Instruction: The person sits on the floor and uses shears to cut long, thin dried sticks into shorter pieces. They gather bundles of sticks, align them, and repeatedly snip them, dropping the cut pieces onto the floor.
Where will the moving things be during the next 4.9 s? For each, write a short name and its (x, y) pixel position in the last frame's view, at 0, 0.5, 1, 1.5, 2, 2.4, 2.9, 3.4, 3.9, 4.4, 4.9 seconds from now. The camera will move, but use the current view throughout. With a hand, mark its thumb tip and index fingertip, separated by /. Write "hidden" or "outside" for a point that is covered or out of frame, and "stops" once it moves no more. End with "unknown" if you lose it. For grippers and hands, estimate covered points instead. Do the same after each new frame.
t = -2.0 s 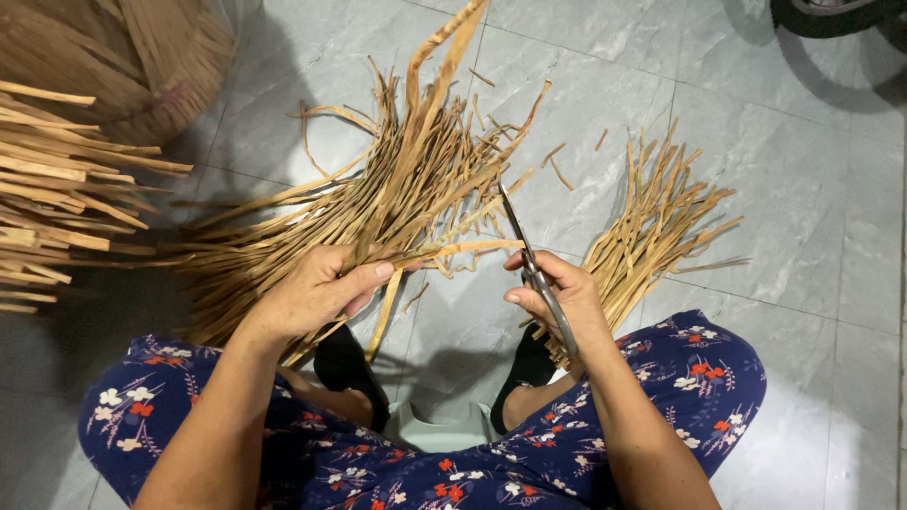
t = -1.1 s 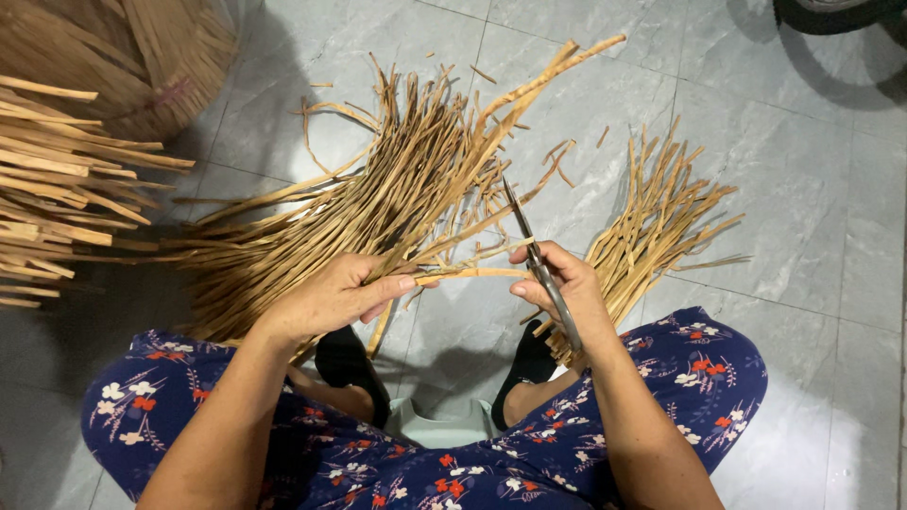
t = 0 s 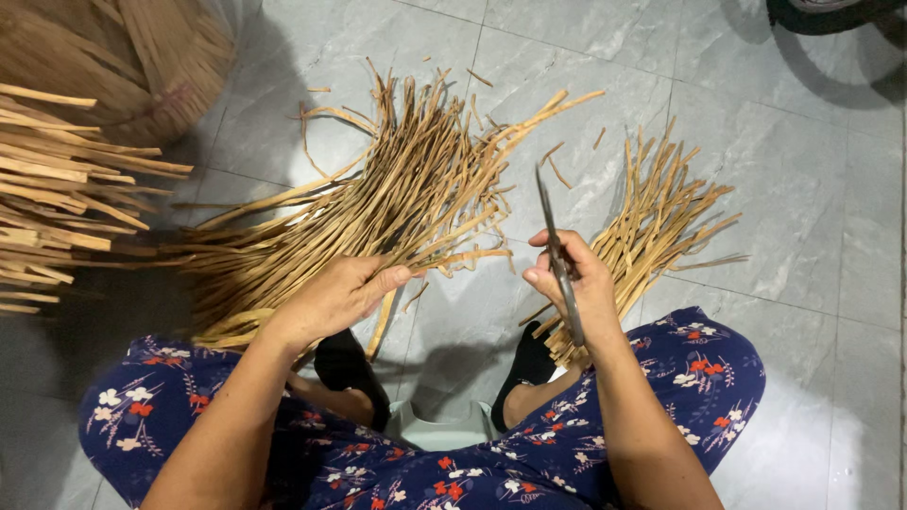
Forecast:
dark metal shears: (556, 251) (539, 254) (536, 256) (583, 238) (577, 232) (534, 235) (450, 263) (500, 244) (653, 247) (646, 255) (628, 174)
bundle of dried sticks: (383, 262) (351, 281) (351, 281) (353, 282) (349, 281) (358, 164) (377, 182) (469, 178) (664, 223) hidden hidden
left hand: (406, 271)/(418, 273) (415, 280)/(400, 258) (414, 278)/(397, 259) (411, 277)/(396, 265) (411, 283)/(397, 263) (375, 178)/(398, 182) (323, 97)/(384, 123) (386, 123)/(379, 96) (349, 152)/(365, 149) (303, 206)/(292, 201) (319, 263)/(313, 250)
right hand: (523, 274)/(535, 244) (511, 281)/(534, 244) (508, 283)/(527, 253) (551, 251)/(562, 225) (542, 252)/(553, 235) (501, 252)/(509, 224) (432, 302)/(432, 258) (475, 262)/(491, 241) (630, 247)/(648, 243) (660, 247)/(650, 233) (590, 198)/(611, 173)

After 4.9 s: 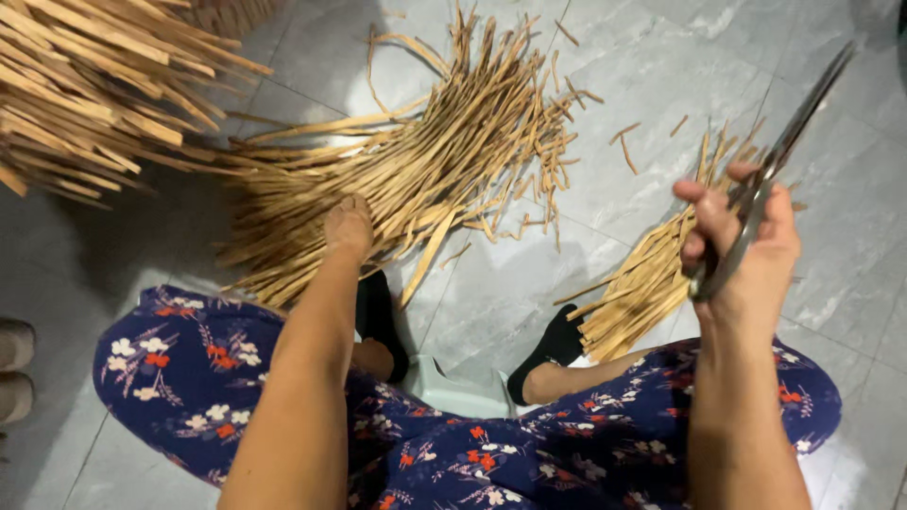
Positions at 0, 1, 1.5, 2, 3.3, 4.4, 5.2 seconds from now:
dark metal shears: (758, 184) (672, 182) (662, 187) (571, 212) (581, 210) (583, 214) (562, 213)
bundle of dried sticks: hidden (385, 191) (381, 144) (387, 89) (492, 82) (488, 90) (490, 92)
left hand: (361, 213)/(356, 199) (384, 215)/(376, 189) (398, 127)/(404, 113) outside (495, 10)/outside (501, 23)/outside (502, 27)/outside
right hand: (704, 203)/(734, 179) (638, 194)/(658, 173) (631, 190)/(645, 170) (561, 207)/(552, 202) (550, 229)/(543, 203) (536, 237)/(561, 208) (524, 242)/(546, 213)

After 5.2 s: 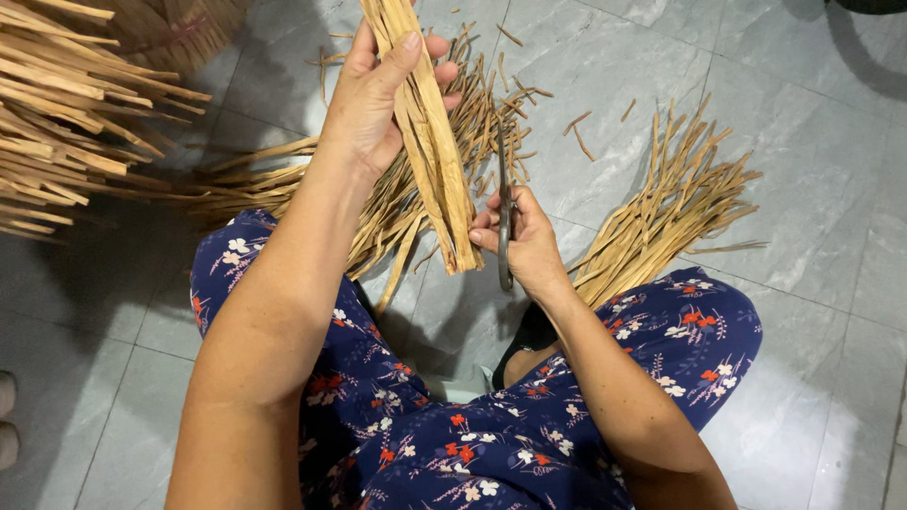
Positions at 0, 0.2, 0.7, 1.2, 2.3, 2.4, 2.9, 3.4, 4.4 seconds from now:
dark metal shears: (505, 203) (508, 201) (514, 210) (535, 218) (470, 327) (468, 326) (530, 238) (579, 233) (592, 229)
bundle of dried sticks: (417, 99) (418, 100) (396, 97) (414, 105) (410, 125) (409, 130) (375, 132) (435, 178) (444, 200)
left hand: (413, 40)/(409, 15) (416, 39)/(413, 23) (385, 26)/(379, 7) (412, 50)/(396, 13) (400, 50)/(418, 36) (402, 51)/(421, 41) (404, 86)/(422, 74) (458, 202)/(463, 203) (440, 218)/(460, 235)
right hand: (473, 234)/(490, 205) (477, 231)/(494, 205) (485, 243)/(497, 215) (513, 209)/(512, 207) (436, 324)/(443, 292) (438, 332)/(445, 297) (500, 246)/(512, 221) (545, 252)/(559, 209) (560, 250)/(570, 214)

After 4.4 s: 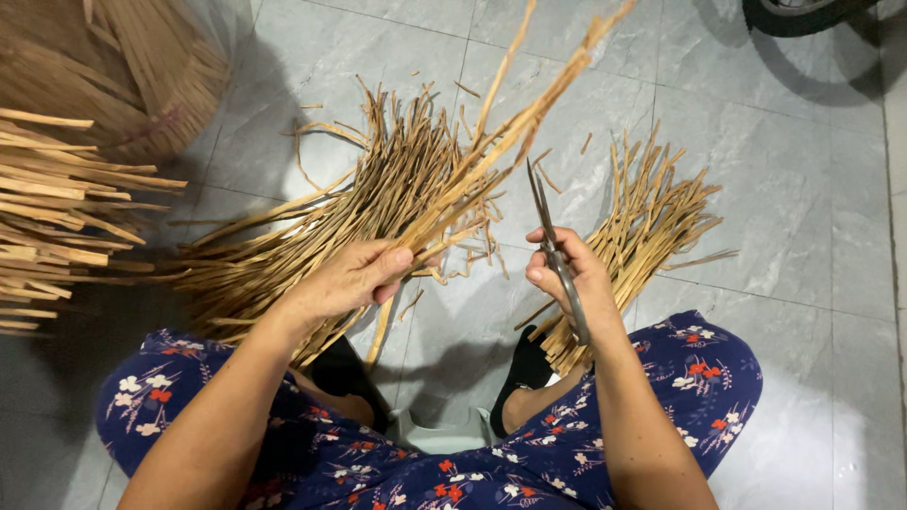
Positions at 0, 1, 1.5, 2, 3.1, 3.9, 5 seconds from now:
dark metal shears: (554, 251) (540, 259) (537, 260) (556, 251) (568, 240) (579, 235) (580, 236)
bundle of dried sticks: (411, 238) (392, 229) (392, 232) (391, 239) (397, 265) (391, 261) (375, 275)
left hand: (408, 255)/(431, 268) (390, 250)/(378, 275) (389, 249)/(379, 274) (392, 256)/(386, 278) (402, 281)/(394, 297) (386, 275)/(378, 288) (384, 286)/(371, 293)
right hand: (526, 273)/(533, 238) (510, 279)/(523, 248) (507, 282)/(519, 249) (523, 270)/(535, 235) (538, 254)/(550, 228) (546, 249)/(562, 231) (549, 258)/(566, 222)

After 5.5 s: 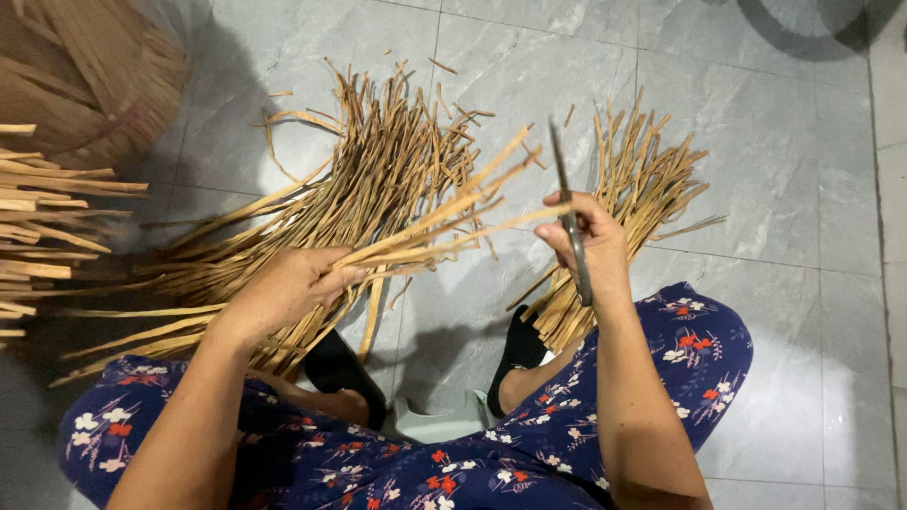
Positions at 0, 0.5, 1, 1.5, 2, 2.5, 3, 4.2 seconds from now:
dark metal shears: (570, 215) (577, 204) (573, 205) (563, 203) (440, 241) (521, 211) (679, 192) (773, 226)
bundle of dried sticks: (354, 259) (371, 223) (359, 245) (368, 194) (381, 166) (490, 202) (603, 178) hidden
left hand: (360, 274)/(360, 280) (373, 240)/(370, 257) (370, 257)/(353, 275) (363, 222)/(373, 220) (341, 94)/(393, 114) (477, 218)/(462, 161) (506, 287)/(503, 260) (521, 307)/(523, 292)
right hand: (537, 228)/(549, 203) (550, 217)/(559, 185) (535, 225)/(553, 192) (537, 208)/(543, 186) (410, 275)/(420, 221) (482, 200)/(492, 188) (664, 190)/(666, 187) (773, 223)/(758, 208)

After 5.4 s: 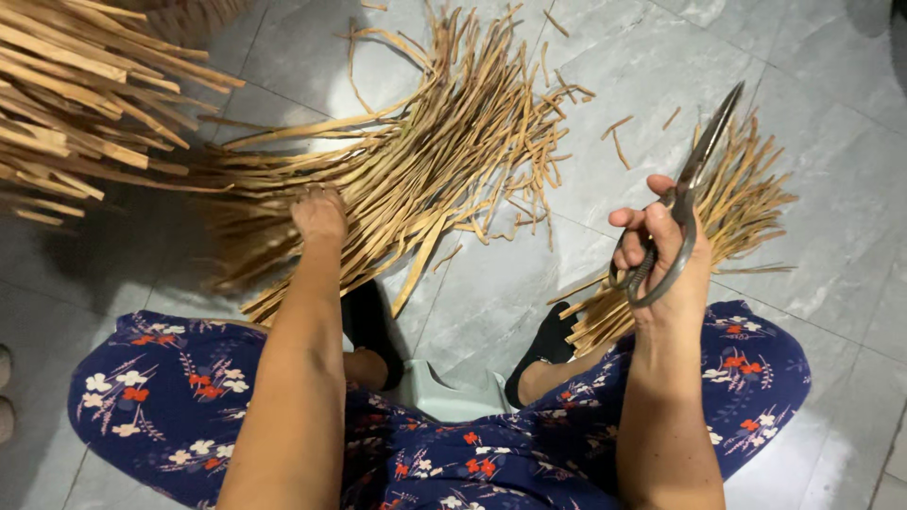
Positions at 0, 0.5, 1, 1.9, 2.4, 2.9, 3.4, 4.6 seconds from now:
dark metal shears: (680, 203) (679, 200) (691, 210) (518, 247) (549, 227) (530, 237) (560, 233) (586, 247)
bundle of dried sticks: hidden (343, 185) (355, 142) (474, 191) (418, 168) (368, 132) (461, 132) (448, 137)
left hand: (329, 205)/(328, 189) (356, 205)/(343, 185) (366, 165)/(367, 147) (495, 206)/(489, 176) (435, 153)/(430, 128) (342, 95)/(351, 77) (513, 182)/(512, 143) (472, 122)/(474, 88)
right hand: (656, 205)/(656, 181) (658, 199)/(653, 176) (668, 210)/(665, 183) (487, 270)/(498, 243) (519, 234)/(530, 215) (521, 232)/(509, 228) (551, 226)/(525, 218) (551, 249)/(569, 223)

